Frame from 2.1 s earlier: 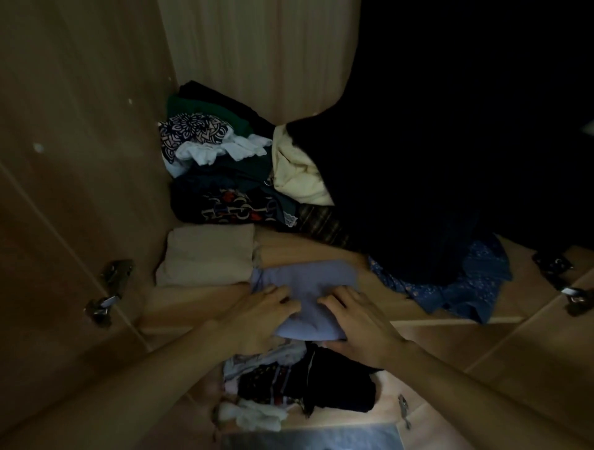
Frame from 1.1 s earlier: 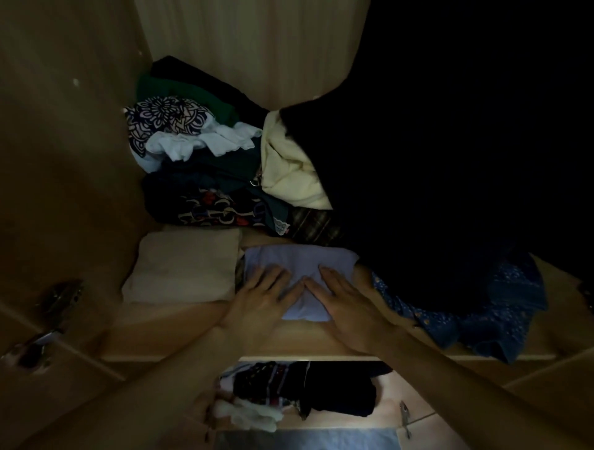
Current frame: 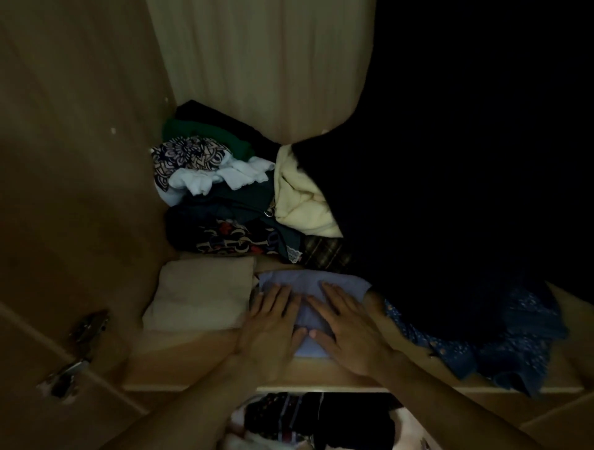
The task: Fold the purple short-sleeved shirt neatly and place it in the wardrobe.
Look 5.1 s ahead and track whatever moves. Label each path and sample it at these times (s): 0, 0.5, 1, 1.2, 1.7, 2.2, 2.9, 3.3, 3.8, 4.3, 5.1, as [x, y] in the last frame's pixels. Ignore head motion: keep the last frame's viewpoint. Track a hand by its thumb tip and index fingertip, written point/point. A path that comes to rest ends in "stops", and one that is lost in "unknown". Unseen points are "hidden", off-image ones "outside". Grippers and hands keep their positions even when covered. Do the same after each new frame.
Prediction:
folded purple shirt: [311, 306] [316, 338] stops
left hand: [305, 326]/[296, 294] [274, 272]/[260, 231] [268, 349]/[244, 272] outside/[293, 375] unknown
right hand: [311, 328]/[311, 292] [331, 294]/[338, 241] [422, 403]/[437, 282] outside unknown

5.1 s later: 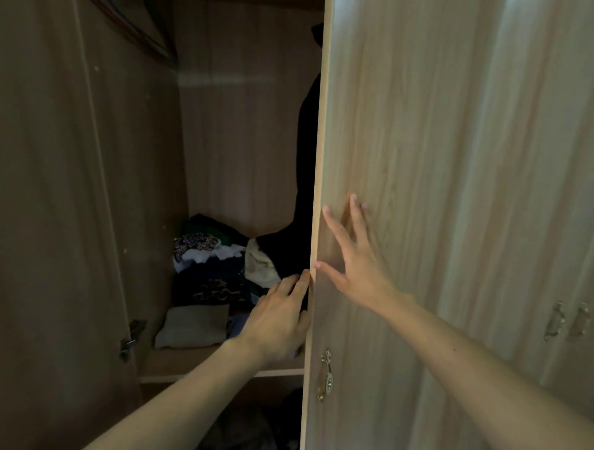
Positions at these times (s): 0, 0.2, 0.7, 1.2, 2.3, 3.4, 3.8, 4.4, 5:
wooden wardrobe door: [394, 223] [391, 221] [381, 211] [387, 211] [333, 255] stops
wooden wardrobe door: [54, 241] [54, 241] [54, 241] [54, 241] [54, 241] [64, 250] [156, 254] [195, 228] [195, 206]
left hand: [307, 307]/[308, 266] [300, 292]/[300, 259] [295, 279]/[289, 247] [300, 284]/[299, 246] outside outside [206, 274]/[169, 207] [270, 234]/[264, 197] [272, 244]/[271, 194]
right hand: [315, 263]/[330, 205] [315, 263]/[323, 206] [305, 255]/[315, 203] [300, 248]/[311, 202] [130, 305]/[143, 251] outside/[77, 326] [167, 381]/[197, 292] [273, 292]/[281, 244] [286, 252]/[301, 214]

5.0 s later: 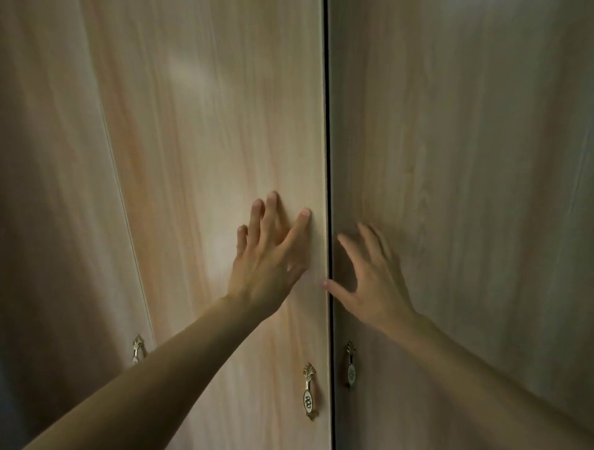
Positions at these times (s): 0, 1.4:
wooden wardrobe door: [227, 223] [227, 205]
right hand: [321, 278]/[340, 230] [325, 260]/[347, 207]

